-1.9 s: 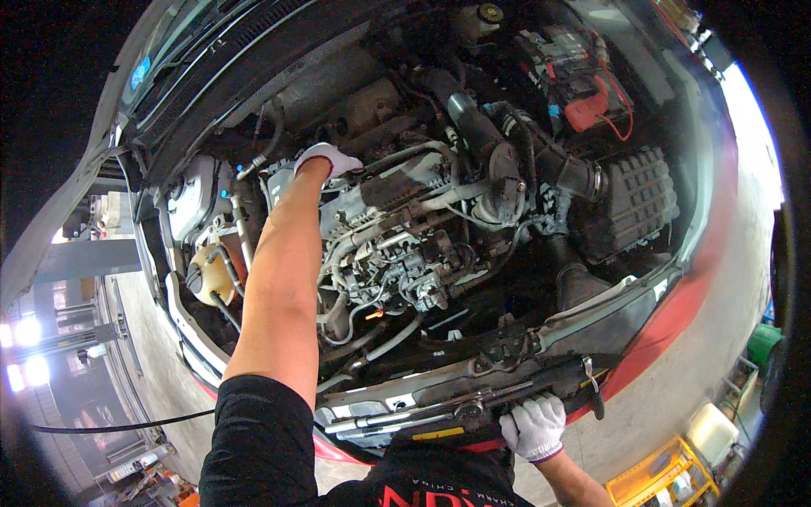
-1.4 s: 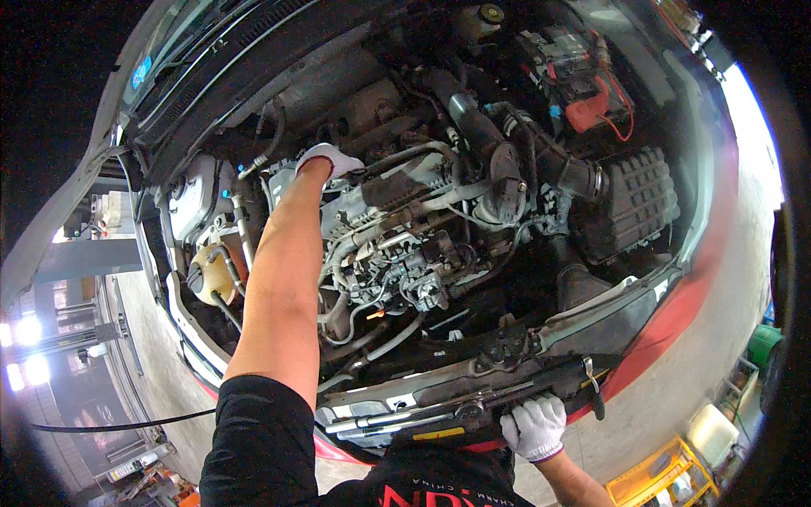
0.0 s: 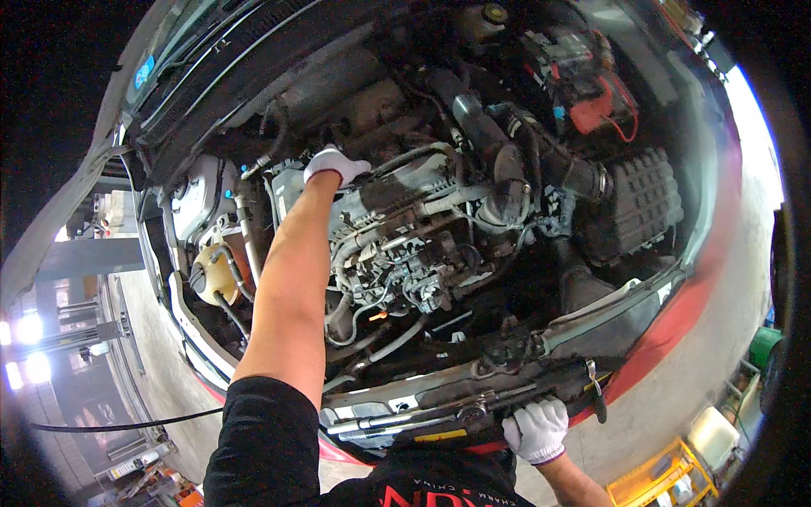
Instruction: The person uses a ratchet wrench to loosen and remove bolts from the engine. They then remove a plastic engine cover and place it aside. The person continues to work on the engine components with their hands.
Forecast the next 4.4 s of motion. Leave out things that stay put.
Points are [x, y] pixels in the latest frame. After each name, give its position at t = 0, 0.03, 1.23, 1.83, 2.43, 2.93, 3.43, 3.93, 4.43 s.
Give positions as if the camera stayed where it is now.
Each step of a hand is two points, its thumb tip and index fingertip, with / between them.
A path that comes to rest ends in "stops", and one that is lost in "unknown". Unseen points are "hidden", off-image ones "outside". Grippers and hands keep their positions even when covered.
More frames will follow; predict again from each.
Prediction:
left hand: [366, 166]/[334, 162] [366, 165]/[334, 162] [370, 154]/[357, 155] [406, 153]/[385, 157] [402, 146]/[375, 158] [385, 148]/[364, 151] [374, 162]/[377, 138] stops

